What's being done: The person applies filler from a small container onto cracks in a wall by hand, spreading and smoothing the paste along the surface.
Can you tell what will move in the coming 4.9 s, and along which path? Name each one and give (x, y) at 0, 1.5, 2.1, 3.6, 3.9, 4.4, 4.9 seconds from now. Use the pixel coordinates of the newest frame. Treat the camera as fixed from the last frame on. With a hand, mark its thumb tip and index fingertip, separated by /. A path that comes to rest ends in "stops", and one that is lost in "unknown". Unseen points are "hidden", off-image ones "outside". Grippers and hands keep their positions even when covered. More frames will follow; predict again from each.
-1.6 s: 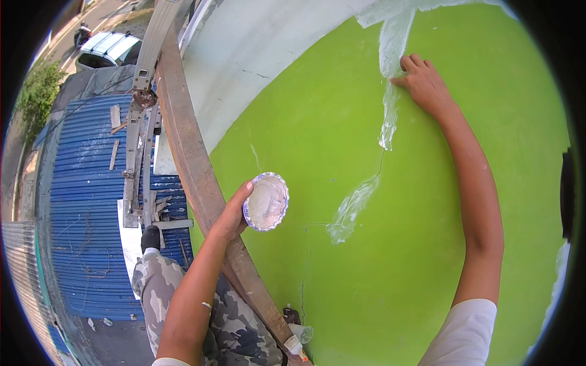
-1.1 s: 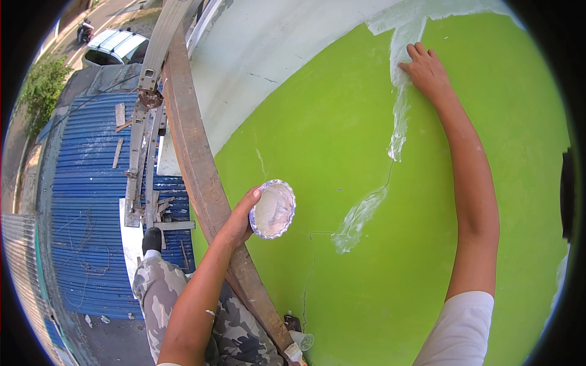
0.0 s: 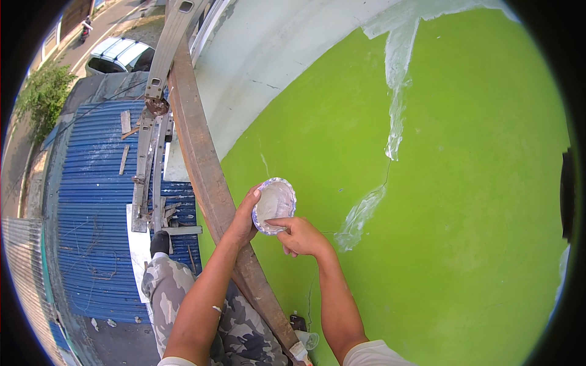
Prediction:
right hand: (283, 235)/(266, 219) (381, 50)/(370, 52) (380, 52)/(373, 51) (374, 54)/(372, 55) (377, 54)/(373, 54) (369, 64)/(366, 65) (294, 90)/(293, 80)

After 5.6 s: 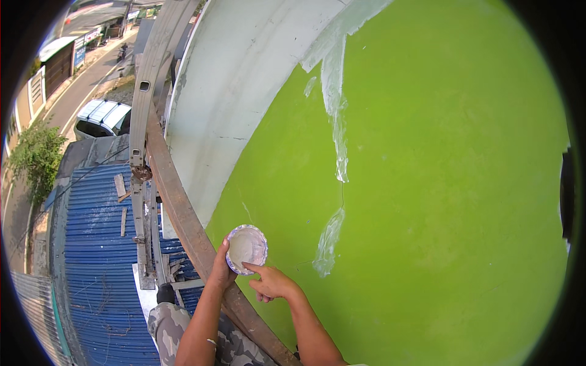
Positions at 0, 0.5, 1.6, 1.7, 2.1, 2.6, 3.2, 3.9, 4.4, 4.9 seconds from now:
blue-and-white filler bowl: (244, 249) (242, 248) (252, 247) (255, 247) (253, 248) (254, 249) (252, 249) (257, 255) stops
right hand: (253, 282)/(244, 263) (248, 274)/(240, 266) (338, 204)/(350, 180) (334, 205)/(349, 179) (339, 207)/(351, 182) (341, 212)/(349, 193) (336, 202)/(345, 179) (352, 146)/(351, 120) (352, 175)/(349, 151) (346, 142)/(343, 117)

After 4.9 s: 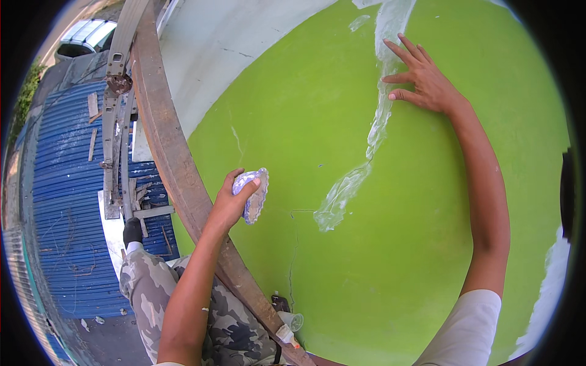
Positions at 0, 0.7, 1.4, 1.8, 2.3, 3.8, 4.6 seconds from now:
left hand: (257, 180)/(242, 171) (260, 181)/(244, 171) (255, 179)/(242, 171) (257, 178)/(244, 170) (257, 178)/(244, 170) (254, 175)/(245, 169) (238, 178)/(239, 166)
right hand: (392, 97)/(391, 71) (385, 66)/(386, 44) (382, 173)/(379, 135) (376, 156)/(374, 116) (374, 189)/(374, 154) (328, 267)/(331, 248) (284, 320)/(289, 320)

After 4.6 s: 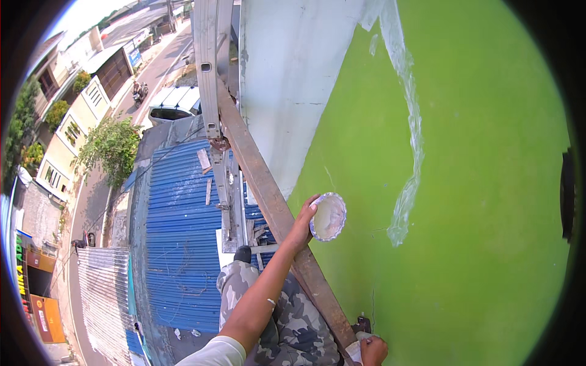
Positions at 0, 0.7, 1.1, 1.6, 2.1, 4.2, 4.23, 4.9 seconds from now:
blue-and-white filler bowl: (328, 217) (324, 213) (330, 214) (334, 220) (340, 227) (326, 229) (326, 229) (333, 227)
clear plastic cup: (365, 339) (364, 304) (375, 166) hidden hidden (368, 327) (367, 328) (362, 337)
left hand: (315, 204)/(320, 196) (311, 199)/(320, 196) (325, 194)/(328, 203) (333, 201)/(330, 211) (342, 206)/(335, 216) (333, 211)/(326, 215) (334, 211)/(327, 215) (328, 205)/(333, 213)
right hand: (363, 340)/(368, 341) (361, 315)/(365, 314) (396, 170)/(399, 168) unknown

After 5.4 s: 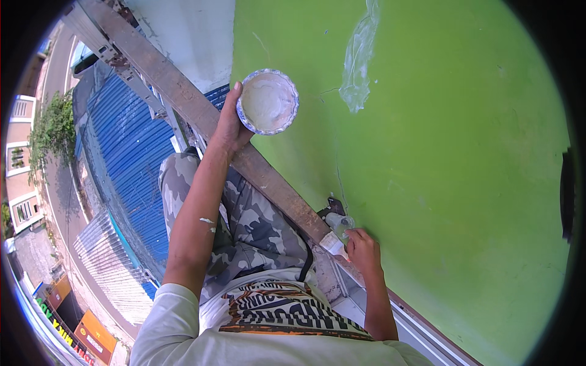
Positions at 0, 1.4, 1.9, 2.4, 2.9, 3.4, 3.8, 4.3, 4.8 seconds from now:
blue-and-white filler bowl: (267, 102) (280, 108) (273, 101) (275, 102) stops
left hand: (234, 81)/(262, 82) (261, 85)/(279, 85) (248, 79)/(273, 82) (249, 81)/(273, 84) (251, 83)/(276, 87) stops
right hand: (351, 239)/(348, 230) (321, 126)/(316, 106) (358, 69)/(380, 34) (387, 47)/(384, 17) (370, 64)/(380, 32) (365, 74)/(370, 46) (369, 61)/(374, 32) (385, 38)/(393, 10) (369, 74)/(370, 39)

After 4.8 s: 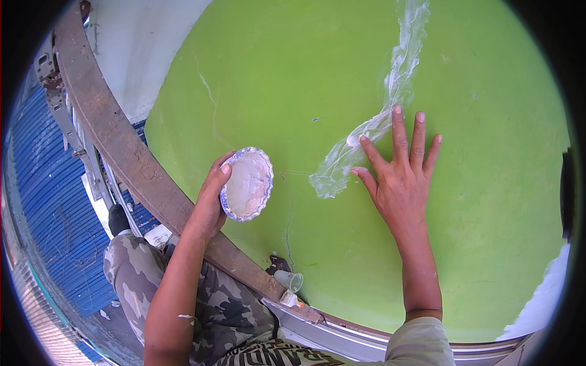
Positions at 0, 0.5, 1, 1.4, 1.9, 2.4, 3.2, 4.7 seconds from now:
right hand: (355, 169)/(364, 135) (356, 163)/(368, 132) (348, 176)/(360, 143) (354, 169)/(370, 139) (359, 170)/(368, 141) (394, 164)/(397, 122) (357, 178)/(361, 135) (313, 209)/(313, 181)

